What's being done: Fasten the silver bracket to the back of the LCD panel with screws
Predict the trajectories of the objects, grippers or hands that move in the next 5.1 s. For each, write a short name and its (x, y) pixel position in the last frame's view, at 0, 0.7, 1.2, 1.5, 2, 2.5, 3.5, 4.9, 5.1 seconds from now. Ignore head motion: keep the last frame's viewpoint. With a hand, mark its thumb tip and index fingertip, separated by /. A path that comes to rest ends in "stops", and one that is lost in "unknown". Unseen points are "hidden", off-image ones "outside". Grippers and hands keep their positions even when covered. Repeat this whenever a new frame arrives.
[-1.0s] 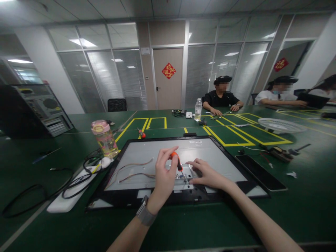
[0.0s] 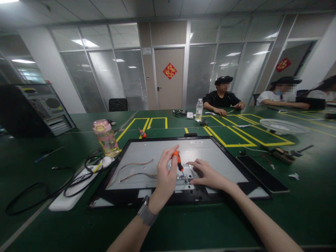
left hand: (175, 156)/(180, 147) (177, 157)/(180, 147) (178, 157)/(182, 150) (178, 158)/(182, 150) (178, 158)/(183, 149) (178, 157)/(182, 149) (175, 156)/(180, 151) (173, 155)/(180, 149) (179, 157)/(182, 154)

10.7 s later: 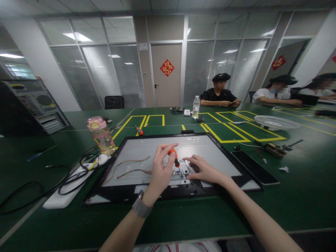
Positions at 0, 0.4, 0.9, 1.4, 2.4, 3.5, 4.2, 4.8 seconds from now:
left hand: (175, 153)/(178, 146) (174, 153)/(177, 146) (176, 155)/(181, 147) (174, 155)/(180, 145) (171, 152)/(175, 145) (169, 152)/(173, 143) (174, 152)/(172, 150) (168, 151)/(175, 146)

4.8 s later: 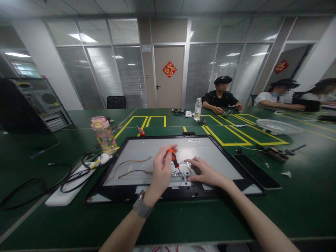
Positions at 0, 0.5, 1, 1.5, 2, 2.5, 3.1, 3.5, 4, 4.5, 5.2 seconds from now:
left hand: (170, 152)/(178, 147) (173, 151)/(177, 149) (170, 150)/(174, 144) (172, 150)/(176, 147) (172, 150)/(175, 145) (169, 150)/(175, 144) (176, 153)/(178, 146) (175, 151)/(177, 147) (175, 155)/(178, 146) (173, 154)/(176, 140) (179, 156)/(181, 148)

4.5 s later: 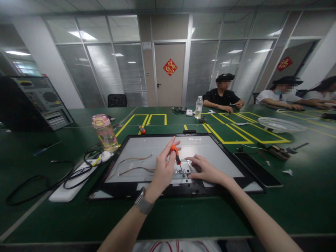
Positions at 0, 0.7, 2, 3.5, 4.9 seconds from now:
left hand: (174, 151)/(176, 138) (180, 154)/(182, 145) (177, 151)/(180, 145) (181, 155)/(182, 147) (178, 154)/(183, 143)

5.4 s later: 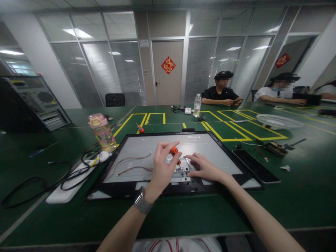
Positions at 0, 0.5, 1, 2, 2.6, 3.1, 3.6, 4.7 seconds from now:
orange and black screwdriver: (178, 160) (179, 159) (157, 152) (165, 157) stops
left hand: (179, 152)/(180, 143) (180, 154)/(182, 142) (158, 140)/(151, 135) (167, 148)/(166, 145) (161, 143)/(166, 139) (162, 144)/(167, 139) (166, 146)/(169, 144) (163, 143)/(169, 143)

